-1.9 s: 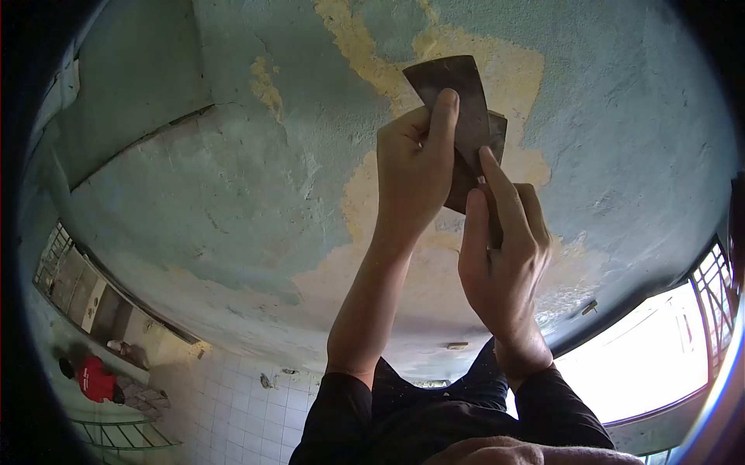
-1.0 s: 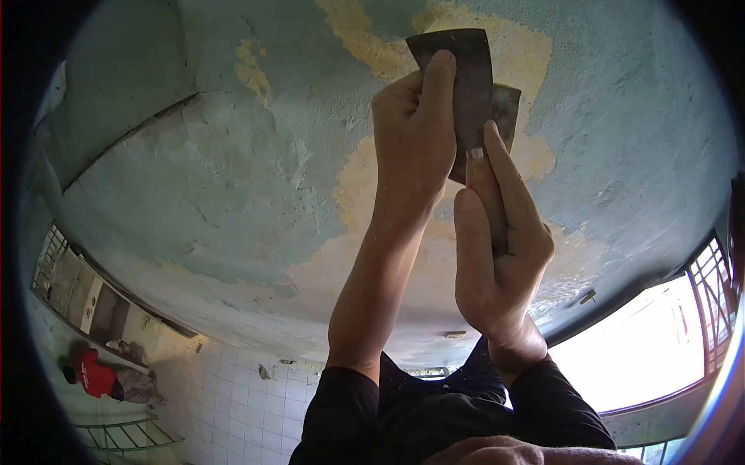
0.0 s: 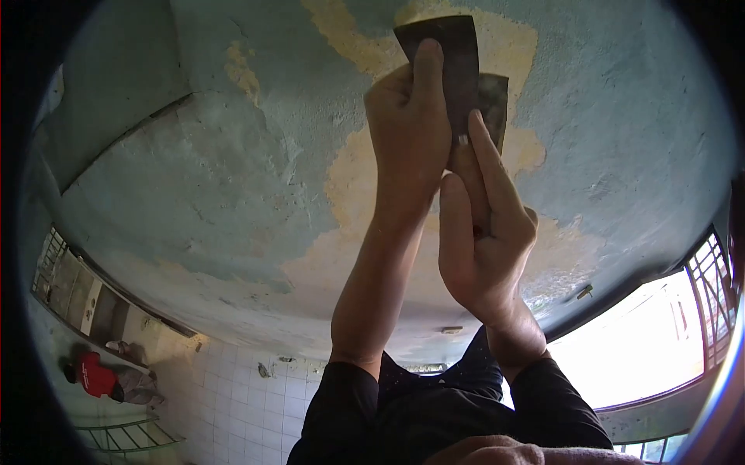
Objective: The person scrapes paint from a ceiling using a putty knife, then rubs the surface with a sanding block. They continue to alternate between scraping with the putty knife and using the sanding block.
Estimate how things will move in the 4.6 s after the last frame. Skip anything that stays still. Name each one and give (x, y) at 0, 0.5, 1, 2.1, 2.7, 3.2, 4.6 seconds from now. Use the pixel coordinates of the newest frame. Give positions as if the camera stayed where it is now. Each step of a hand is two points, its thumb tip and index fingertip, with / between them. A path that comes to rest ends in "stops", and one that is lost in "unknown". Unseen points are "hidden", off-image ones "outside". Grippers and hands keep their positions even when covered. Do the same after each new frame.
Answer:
putty knife with wooden handle: (461, 116) (457, 100) (464, 96) (462, 88) (465, 78) (466, 81) (434, 308)
flat dark rectangular sanding block: (491, 102) (489, 88) (493, 84) (489, 79) (489, 68) (488, 69) (431, 327)
left hand: (430, 51)/(441, 116) (426, 33)/(448, 94) (423, 33)/(448, 88) (430, 21)/(447, 57) (434, 17)/(450, 53) (434, 19)/(447, 56) (432, 303)/(433, 303)
right hand: (461, 184)/(479, 123) (464, 172)/(481, 111) (471, 165)/(482, 105) (469, 154)/(481, 95) (476, 145)/(486, 86) (480, 143)/(489, 82) (435, 353)/(449, 309)

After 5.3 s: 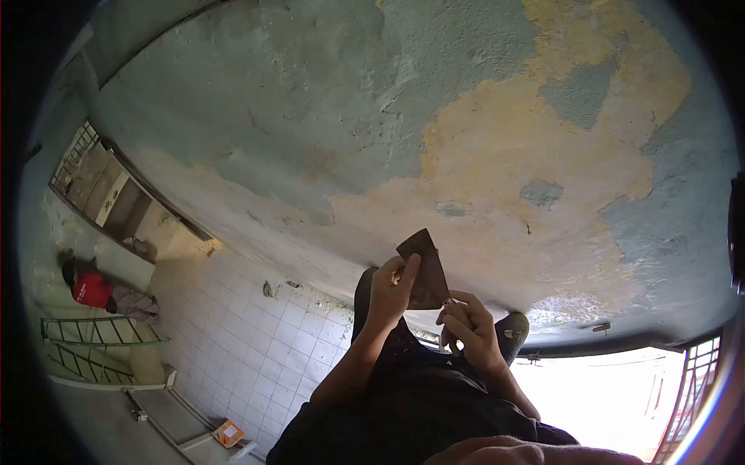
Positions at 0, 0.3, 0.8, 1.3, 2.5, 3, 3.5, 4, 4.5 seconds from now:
putty knife with wooden handle: (440, 293) (443, 288) (469, 306) (460, 298) (388, 16) (390, 6) (393, 1) (406, 12) (403, 2)
flat dark rectangular sanding block: (419, 298) (410, 295) (441, 317) (444, 313) (351, 21) (355, 17) (360, 49) (371, 57) (366, 33)
left hand: (416, 262)/(418, 269) (406, 277)/(396, 266) (443, 297)/(442, 296) (448, 292)/(449, 287) outside outside outside outside outside
right hand: (449, 317)/(446, 295) (455, 309)/(449, 294) (484, 329)/(480, 320) (469, 321)/(465, 304) (383, 60)/outside (383, 43)/outside (388, 12)/outside (398, 36)/outside (399, 24)/outside

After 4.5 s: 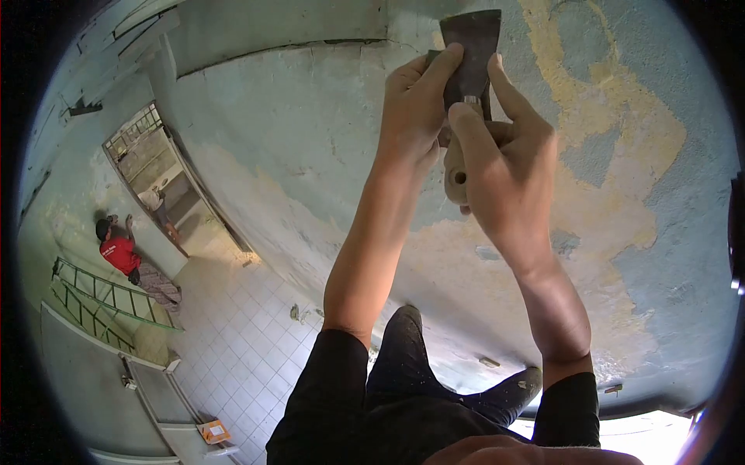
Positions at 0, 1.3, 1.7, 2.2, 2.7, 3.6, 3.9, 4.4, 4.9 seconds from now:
putty knife with wooden handle: (470, 88) (474, 93) (463, 86) (465, 86) (463, 82) (479, 236) (499, 340) (520, 362) (559, 361)
flat dark rectangular sanding block: (443, 105) (437, 76) (443, 123) (450, 125) (451, 122) (451, 247) (480, 340) (502, 358) (512, 345)
left hand: (452, 48)/(466, 66) (450, 48)/(463, 68) (437, 55)/(454, 75) (437, 55)/(453, 69) (432, 55)/(449, 67) (480, 240)/(459, 215) (500, 340)/(489, 325) (519, 359)/(512, 348) (516, 337)/(510, 330)
right hand: (468, 109)/(495, 66) (485, 121)/(495, 78) (474, 110)/(484, 75) (480, 110)/(482, 73) (483, 106)/(479, 72) (498, 276)/(511, 221) (498, 365)/(527, 332) (512, 380)/(521, 378) (551, 372)/(552, 373)

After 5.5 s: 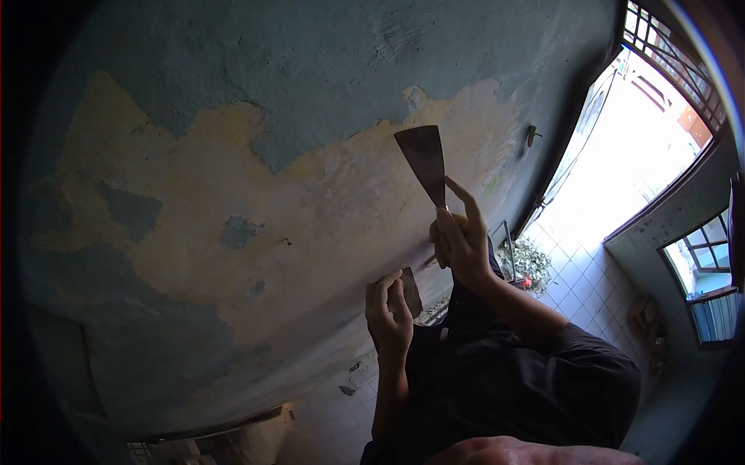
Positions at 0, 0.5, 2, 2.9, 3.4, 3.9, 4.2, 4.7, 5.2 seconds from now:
putty knife with wooden handle: (439, 198) (429, 192) (442, 157) (451, 157) (450, 154) (450, 158) (450, 150) (454, 147) (458, 145)
flat dark rectangular sanding block: (406, 294) (417, 307) (422, 304) (426, 296) (427, 287) (428, 290) stops
left hand: (399, 282)/(399, 275) (408, 290)/(409, 285) (410, 288)/(413, 285) (415, 279)/(417, 278) (419, 269)/(420, 267) (420, 273)/(421, 270) (419, 277)/(421, 274) stops
right hand: (443, 213)/(447, 180) (431, 210)/(436, 176) (448, 179)/(443, 155) (460, 181)/(451, 160) (464, 181)/(454, 159) (466, 174)/(458, 154) (461, 172)/(454, 151) (468, 176)/(459, 155) (471, 171)/(462, 151)

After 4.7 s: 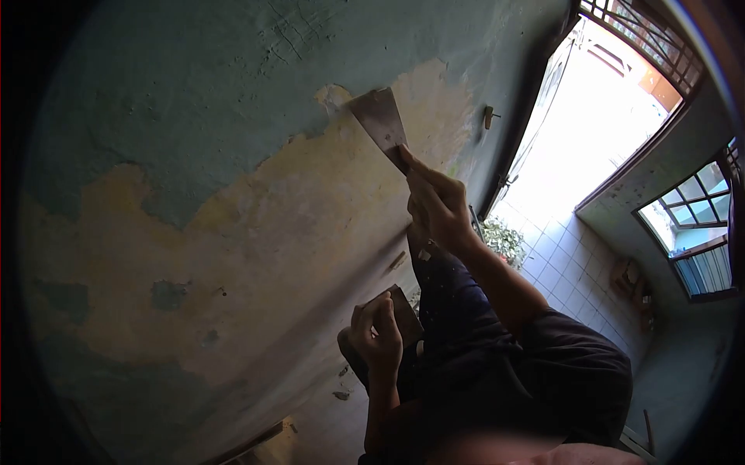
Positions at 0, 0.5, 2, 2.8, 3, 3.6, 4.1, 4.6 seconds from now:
putty knife with wooden handle: (396, 150) (401, 147) (414, 144) (418, 143) (409, 161) (407, 141) (405, 134) (423, 104)
right hand: (416, 183)/(404, 158) (419, 177)/(407, 152) (432, 167)/(419, 146) (434, 165)/(421, 141) (426, 182)/(414, 159) (419, 167)/(409, 141) (419, 162)/(411, 139) (436, 144)/(423, 123)

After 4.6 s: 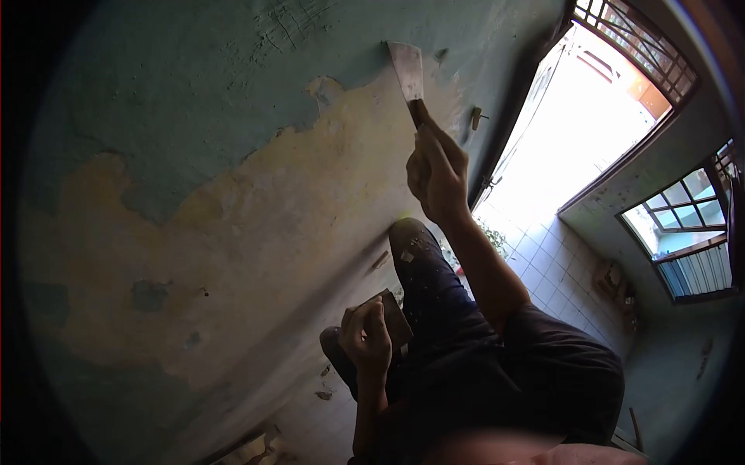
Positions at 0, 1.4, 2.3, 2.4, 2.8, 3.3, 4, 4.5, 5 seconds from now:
putty knife with wooden handle: (416, 102) (411, 114) (403, 128) (401, 129) (411, 107) (409, 127) (409, 126) (414, 119) (417, 122)
left hand: (377, 310)/(379, 308) (379, 306)/(380, 304) (379, 296)/(380, 295) (380, 300)/(381, 298) (379, 296)/(379, 294) (377, 299)/(377, 299) (377, 298)/(376, 296) (380, 303)/(379, 299) (376, 306)/(376, 302)
right hand: (428, 143)/(414, 122) (430, 149)/(416, 130) (414, 156)/(406, 135) (418, 158)/(408, 137) (426, 132)/(413, 114) (426, 144)/(413, 124) stops

